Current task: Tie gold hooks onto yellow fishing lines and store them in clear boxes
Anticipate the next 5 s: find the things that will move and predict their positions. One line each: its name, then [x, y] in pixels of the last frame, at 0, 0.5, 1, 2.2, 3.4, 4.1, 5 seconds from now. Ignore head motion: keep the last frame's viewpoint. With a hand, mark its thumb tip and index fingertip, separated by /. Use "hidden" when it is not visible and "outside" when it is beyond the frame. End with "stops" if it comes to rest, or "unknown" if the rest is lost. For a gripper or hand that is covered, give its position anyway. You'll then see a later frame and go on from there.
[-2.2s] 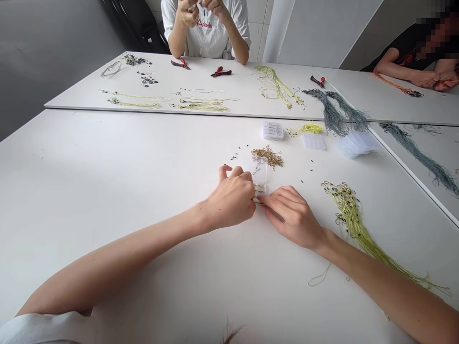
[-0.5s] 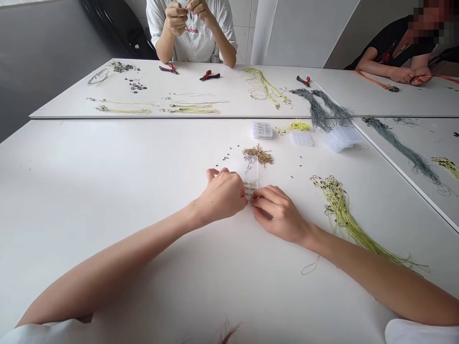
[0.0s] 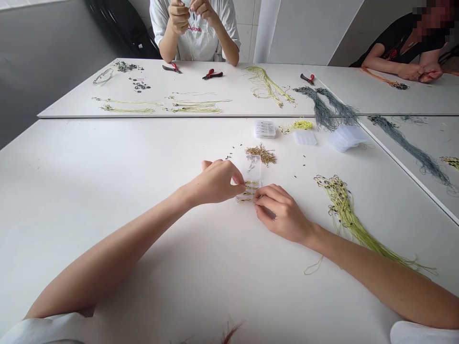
left hand: [247, 189]/[242, 194] [241, 195]/[239, 198] [236, 198]/[243, 200] [245, 213]/[252, 200] [245, 212]/[254, 200] [236, 203]/[245, 196] [233, 202]/[242, 203]
right hand: [261, 205]/[256, 211] [261, 205]/[256, 211] [261, 204]/[256, 211] [260, 205]/[256, 209] [261, 203]/[255, 205] [264, 200]/[257, 200] [262, 203]/[256, 205]

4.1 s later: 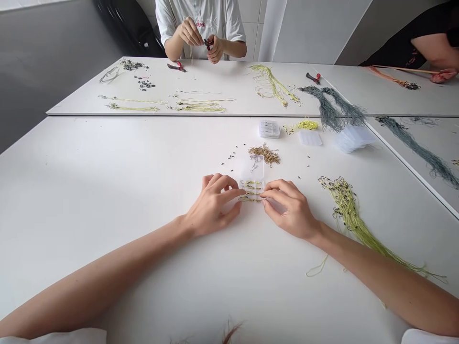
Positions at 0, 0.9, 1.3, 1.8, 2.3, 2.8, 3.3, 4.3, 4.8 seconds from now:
clear plastic box with yellow rigs: [252, 186] [251, 186] [251, 186] [251, 187] [253, 194] [253, 198] [256, 210] [257, 217] [258, 218]
left hand: [239, 203]/[248, 195] [236, 201]/[245, 203] [233, 198]/[244, 196] [237, 198]/[241, 192] [232, 200]/[241, 193] [235, 194]/[244, 186] [234, 212]/[249, 202] [244, 229]/[248, 222] [246, 211]/[247, 200]
right hand: [267, 201]/[261, 200] [265, 203]/[259, 205] [266, 202]/[261, 204] [268, 197]/[261, 194] [272, 187]/[279, 161] [269, 194]/[260, 185] [274, 193]/[269, 175] [263, 215]/[257, 177] [265, 215]/[254, 178]

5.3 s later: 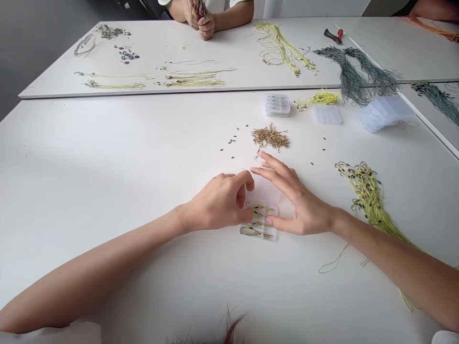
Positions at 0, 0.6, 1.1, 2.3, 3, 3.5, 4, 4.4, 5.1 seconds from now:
clear plastic box with yellow rigs: [260, 216] [259, 216] [258, 216] [263, 209] [263, 205] [260, 199] [260, 205] [258, 91] [274, 98]
left hand: [248, 213]/[249, 197] [245, 213]/[248, 198] [244, 213]/[245, 200] [246, 231]/[240, 207] [245, 211]/[240, 207] [251, 217]/[247, 206] [253, 228]/[265, 194] [264, 107]/[260, 82] [278, 110]/[283, 75]
right hand: [268, 217]/[254, 171] [269, 215]/[252, 174] [268, 216]/[252, 176] [285, 186]/[271, 173] [263, 217]/[253, 201] [258, 219]/[249, 187] [267, 209]/[262, 179] [263, 213]/[249, 195] [259, 204]/[245, 188]

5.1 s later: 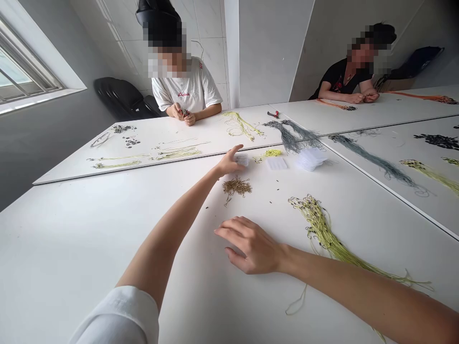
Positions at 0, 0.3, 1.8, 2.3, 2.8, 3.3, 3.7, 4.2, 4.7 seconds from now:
empty clear plastic box: [277, 163] [277, 163] [239, 205] [234, 215] [234, 223] [234, 222] [215, 233] [212, 238] [218, 228]
left hand: [244, 168]/[243, 146] [249, 160]/[248, 142] [234, 229]/[229, 192] [226, 238]/[225, 208] [220, 242]/[226, 211] [203, 214]/[204, 199] [201, 209]/[204, 199] [213, 232]/[223, 226] [220, 228]/[233, 224]
right hand: [231, 249]/[216, 236] [231, 250]/[216, 237] [247, 206]/[228, 206] [229, 240]/[230, 205] [228, 242]/[232, 204] [235, 242]/[229, 201] [234, 246]/[224, 240] [232, 248]/[220, 244] [233, 244]/[222, 244]

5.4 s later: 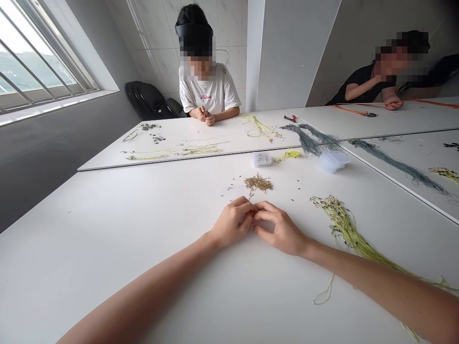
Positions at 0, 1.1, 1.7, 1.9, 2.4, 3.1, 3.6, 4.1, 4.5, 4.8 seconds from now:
single yellow fishing line: hidden hidden hidden hidden [356, 234] [392, 213] [458, 210] outside outside outside
left hand: [247, 214]/[258, 218] [253, 215]/[262, 217] [254, 214]/[263, 215] [254, 213]/[263, 214] [255, 214]/[263, 214] [255, 214]/[263, 214] [255, 213]/[263, 214] [348, 219]/[363, 224] [372, 227]/[381, 232] [374, 217]/[377, 219]
right hand: [259, 228]/[251, 228] [330, 217]/[337, 221] [366, 241]/[362, 239] [366, 244]/[361, 241] [362, 239]/[362, 242] [404, 200]/[397, 200] outside outside outside outside

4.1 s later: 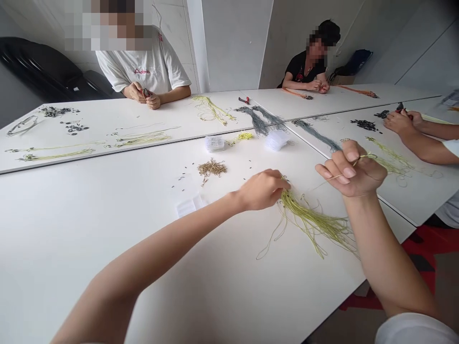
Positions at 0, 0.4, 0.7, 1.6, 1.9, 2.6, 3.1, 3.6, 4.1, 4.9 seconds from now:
single yellow fishing line: [339, 175] [337, 176] [337, 175] [335, 200] [341, 200] [360, 176] [368, 176] [408, 184] [383, 191] [339, 204]
left hand: [280, 192]/[291, 193] [298, 195]/[304, 197] [299, 187]/[302, 187] [295, 182]/[299, 179] [295, 181]/[298, 178] [289, 187]/[298, 177] [299, 198]/[303, 200] [297, 197]/[295, 205] [297, 197]/[297, 202] [299, 236]/[316, 230]
right hand: [356, 158]/[354, 162] [357, 160]/[351, 163] [350, 161]/[344, 166] [340, 201]/[334, 202] [346, 197]/[340, 200] [400, 168]/[393, 169] [408, 168]/[400, 169] outside/[433, 152] unknown

